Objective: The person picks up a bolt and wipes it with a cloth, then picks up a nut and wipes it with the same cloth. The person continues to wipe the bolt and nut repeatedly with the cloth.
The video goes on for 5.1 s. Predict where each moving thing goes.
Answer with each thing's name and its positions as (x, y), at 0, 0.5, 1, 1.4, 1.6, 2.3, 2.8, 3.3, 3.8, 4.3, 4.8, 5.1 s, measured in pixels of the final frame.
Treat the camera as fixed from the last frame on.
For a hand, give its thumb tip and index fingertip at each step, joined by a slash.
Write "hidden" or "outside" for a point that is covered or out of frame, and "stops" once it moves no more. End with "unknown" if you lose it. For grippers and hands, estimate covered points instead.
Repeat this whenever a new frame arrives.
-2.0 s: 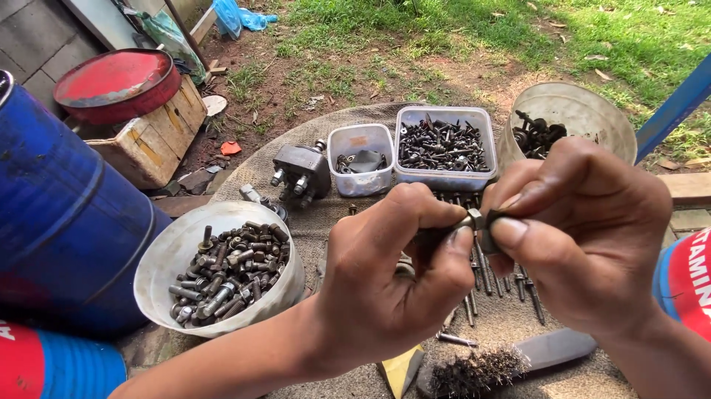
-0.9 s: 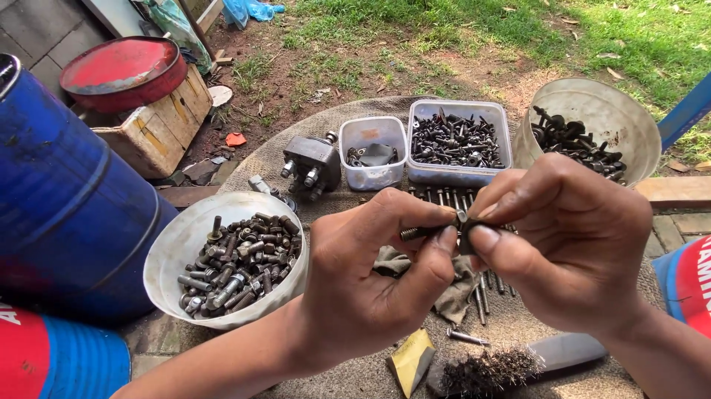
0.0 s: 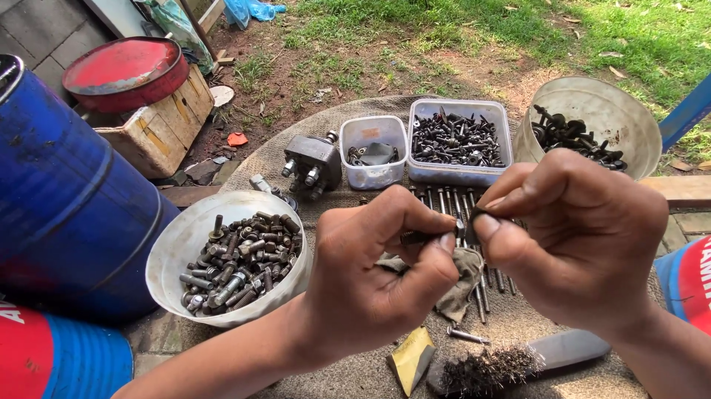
steel hex-head bolt: (431, 235) (428, 236) (432, 239) (434, 243) (434, 240) (438, 226) (438, 209) (444, 212) (458, 216) (455, 210) stops
small dark folded abrasive cloth: (474, 225) (468, 234) (468, 240) (483, 224) (475, 231) (474, 228) (484, 213) (484, 245) (486, 248) (482, 250) (480, 253) (493, 236)
left hand: (445, 241)/(447, 237) (446, 246)/(445, 246) (449, 245)/(448, 247) (452, 247)/(452, 251) (455, 249)/(451, 250) (453, 242)/(454, 224) (449, 227)/(451, 198) (457, 235)/(462, 212) (466, 242)/(485, 210) (464, 238)/(481, 206) (463, 240)/(480, 208) (462, 237)/(480, 200)
right hand: (479, 222)/(503, 225) (476, 230)/(496, 230) (477, 223)/(507, 232) (489, 211)/(522, 219) (484, 218)/(515, 225) (477, 223)/(461, 211) (486, 228)/(479, 197) (502, 251)/(511, 225) (500, 252)/(515, 236) (495, 249)/(518, 239) (493, 248)/(515, 242) (503, 226)/(524, 222)

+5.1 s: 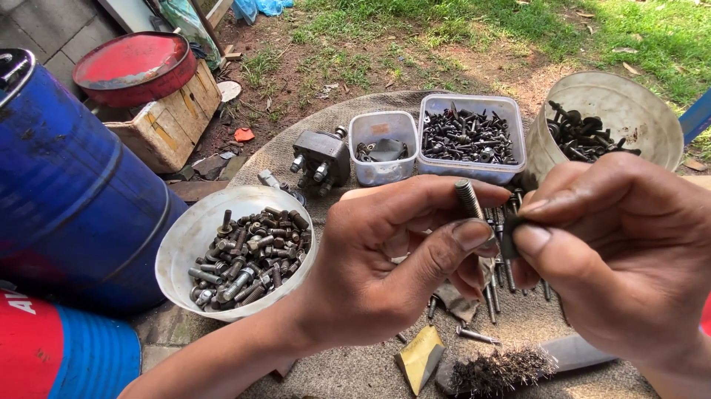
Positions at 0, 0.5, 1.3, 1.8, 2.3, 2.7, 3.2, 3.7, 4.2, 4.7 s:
steel hex-head bolt: (473, 207) (473, 208) (473, 205) (473, 207) (470, 205) (471, 206) (451, 195) (475, 214) (473, 219) (478, 226)
small dark folded abrasive cloth: (510, 236) (498, 256) (501, 244) (493, 246) (491, 250) (497, 241) (499, 235) (505, 253) (500, 260) (505, 254)
left hand: (481, 237)/(499, 199) (481, 240)/(501, 192) (477, 228)/(500, 188) (474, 229)/(495, 186) (475, 229)/(490, 191) (475, 232)/(494, 192) (461, 213)/(476, 182) (478, 230)/(495, 206) (478, 237)/(492, 211) (481, 242)/(494, 214)
right hand: (521, 226)/(543, 222) (514, 249)/(530, 241) (520, 239)/(541, 225) (508, 237)/(522, 236) (507, 239)/(522, 244) (514, 231)/(533, 238) (520, 226)/(525, 218) (518, 242)/(537, 241) (516, 247)/(541, 249) (520, 243)/(548, 246)

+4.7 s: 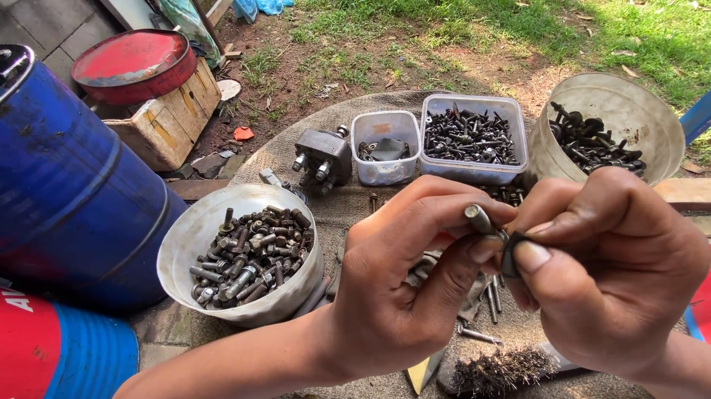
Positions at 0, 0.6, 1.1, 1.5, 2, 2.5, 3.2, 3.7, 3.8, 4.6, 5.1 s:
steel hex-head bolt: (487, 225) (488, 234) (492, 238) (493, 231) (489, 235) (490, 238) (496, 240) (495, 241) (494, 240) (497, 240) (469, 239)
small dark folded abrasive cloth: (511, 254) (533, 249) (524, 241) (518, 235) (503, 251) (502, 256) (511, 252) (511, 257) (508, 257) (520, 234) (516, 233)
left hand: (490, 241)/(502, 213) (493, 250)/(494, 214) (483, 271)/(492, 234) (481, 262)/(476, 237) (489, 280)/(478, 251) (494, 280)/(481, 252) (491, 289)/(486, 261) (489, 285)/(478, 259) (491, 283)/(479, 259) (492, 272)/(489, 257) (492, 244)/(485, 222)
right hand: (526, 243)/(555, 246) (556, 242)/(585, 228) (516, 243)/(512, 222) (533, 236)/(539, 200) (518, 248)/(534, 232) (519, 246)/(541, 240) (525, 239)/(548, 236) (523, 245)/(545, 243) (522, 244)/(544, 242) (530, 224)/(555, 223) (536, 238)/(537, 200)

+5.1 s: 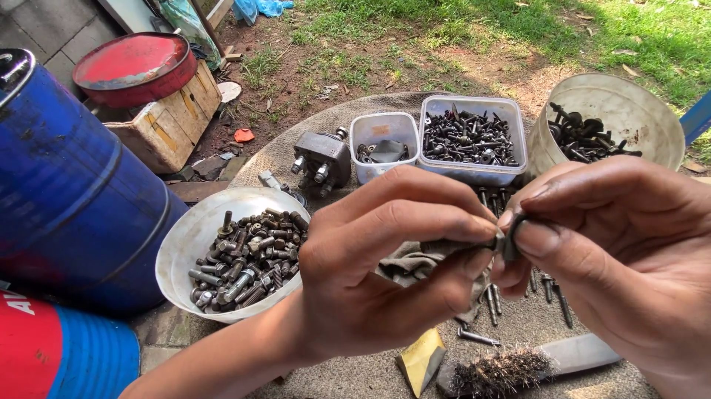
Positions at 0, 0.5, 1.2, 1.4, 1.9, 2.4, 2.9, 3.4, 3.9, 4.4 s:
steel hex-head bolt: (463, 244) (462, 242) (470, 246) (466, 229) (467, 224) (465, 220) (465, 220) (462, 225) (467, 225) (471, 231)
small dark folded abrasive cloth: (512, 237) (545, 228) (523, 236) (509, 220) (506, 232) (504, 234) (513, 236) (515, 245) (511, 243) (516, 251)
left hand: (487, 249)/(479, 226) (486, 249)/(490, 221) (491, 266)/(485, 220) (476, 246)/(482, 190) (473, 243)/(494, 175) (472, 242)/(492, 179) (474, 241)/(492, 181) (469, 244)/(491, 183) (476, 245)/(497, 188) (483, 254)/(500, 198)
right hand: (532, 242)/(532, 204) (557, 251)/(568, 209) (543, 246)/(556, 224) (529, 234)/(527, 201) (524, 249)/(526, 219) (523, 250)/(526, 223) (530, 250)/(530, 225) (528, 257)/(532, 229) (521, 261)/(525, 232) (528, 263)/(540, 246)

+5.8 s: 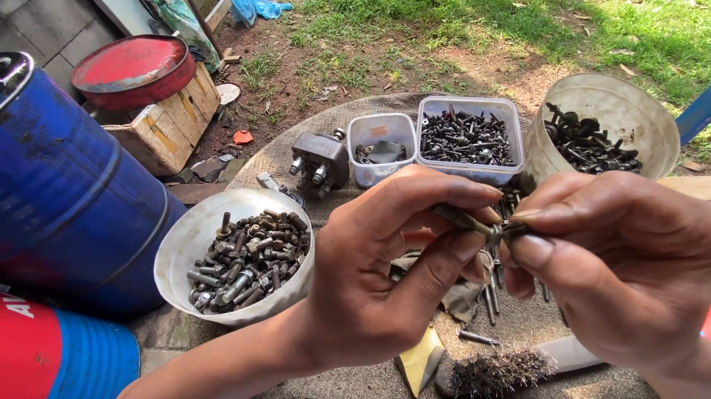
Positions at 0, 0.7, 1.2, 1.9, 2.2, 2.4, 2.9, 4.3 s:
steel hex-head bolt: (467, 223) (462, 220) (471, 227) (457, 219) (458, 227) (463, 231) (468, 232) (472, 238)
small dark folded abrasive cloth: (513, 232) (501, 241) (503, 247) (507, 221) (500, 235) (505, 239) (512, 238) (512, 259)
left hand: (476, 242)/(488, 196) (469, 238)/(493, 175) (479, 250)/(503, 183) (465, 236)/(477, 193) (468, 239)/(475, 206) (471, 244)/(480, 211) (477, 245)/(483, 210) (478, 246)/(492, 219)
right hand: (532, 250)/(544, 230) (513, 259)/(520, 232) (517, 259)/(520, 232) (528, 238)/(521, 203) (519, 243)/(515, 216) (519, 244)/(522, 222) (519, 243)/(525, 228) (524, 253)/(546, 243)

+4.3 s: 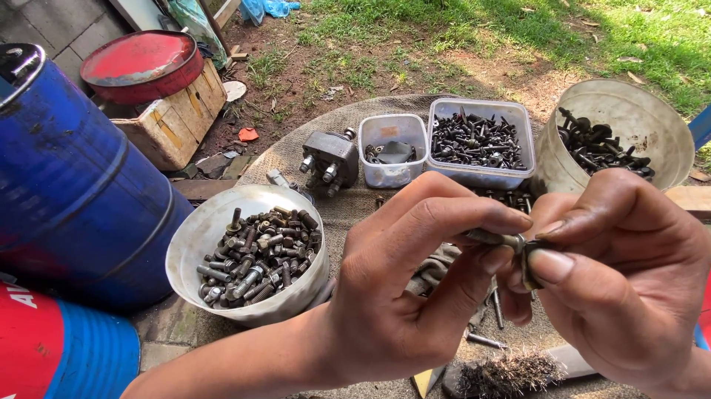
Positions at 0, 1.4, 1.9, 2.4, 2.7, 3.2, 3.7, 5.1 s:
steel hex-head bolt: (497, 239) (495, 235) (493, 236) (493, 234) (493, 235) (485, 226) (495, 239) (492, 238)
small dark folded abrasive cloth: (532, 262) (520, 263) (523, 265) (531, 261) (524, 264) (520, 259) (531, 265) (537, 234)
left hand: (501, 247)/(518, 220) (503, 248)/(511, 215) (504, 249)/(510, 215) (502, 249)/(507, 211) (502, 251)/(512, 210) (496, 243)/(506, 186) (501, 251)/(512, 202) (496, 251)/(513, 197)
right hand: (545, 255)/(568, 247) (533, 268)/(561, 254) (535, 267)/(564, 253) (537, 267)/(570, 253) (540, 268)/(570, 256) (541, 267)/(543, 240) (549, 260)/(601, 242) (558, 243)/(551, 200)

